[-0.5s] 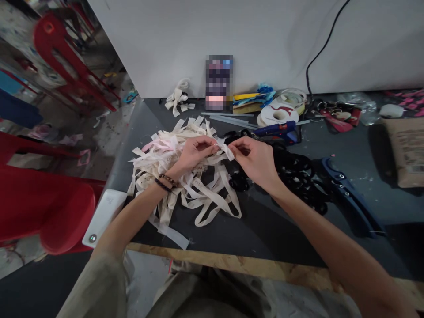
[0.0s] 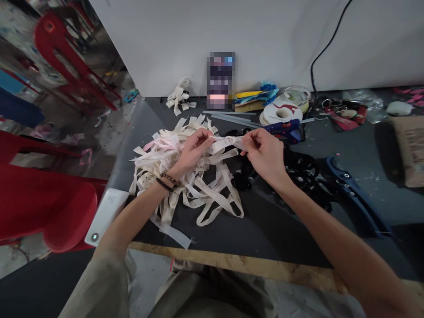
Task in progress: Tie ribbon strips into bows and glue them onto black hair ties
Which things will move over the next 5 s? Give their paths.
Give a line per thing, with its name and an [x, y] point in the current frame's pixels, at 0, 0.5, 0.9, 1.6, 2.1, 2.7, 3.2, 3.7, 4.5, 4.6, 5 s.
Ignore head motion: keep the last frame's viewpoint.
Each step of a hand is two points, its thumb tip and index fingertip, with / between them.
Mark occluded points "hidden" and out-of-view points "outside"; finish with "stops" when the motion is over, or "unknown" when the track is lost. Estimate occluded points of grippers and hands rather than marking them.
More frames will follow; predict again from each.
white ribbon strip: [228, 141] [228, 135] [226, 146] [224, 147] [227, 146] [228, 146] [221, 149] [225, 150] [224, 163] [223, 164] [223, 150]
left hand: [215, 135]/[209, 140] [209, 131]/[203, 137] [213, 132]/[208, 137] [226, 153]/[223, 136] [218, 142]/[214, 137] [220, 142]/[213, 150] [227, 153]/[220, 146] unknown
right hand: [238, 134]/[242, 143] [249, 125]/[248, 135] [221, 150]/[231, 138] [218, 152]/[223, 157] [224, 145]/[228, 149] [235, 142]/[229, 145] [222, 155]/[217, 148] [232, 143]/[229, 146] [219, 148]/[227, 155] [217, 147]/[228, 154] [217, 148]/[224, 148]

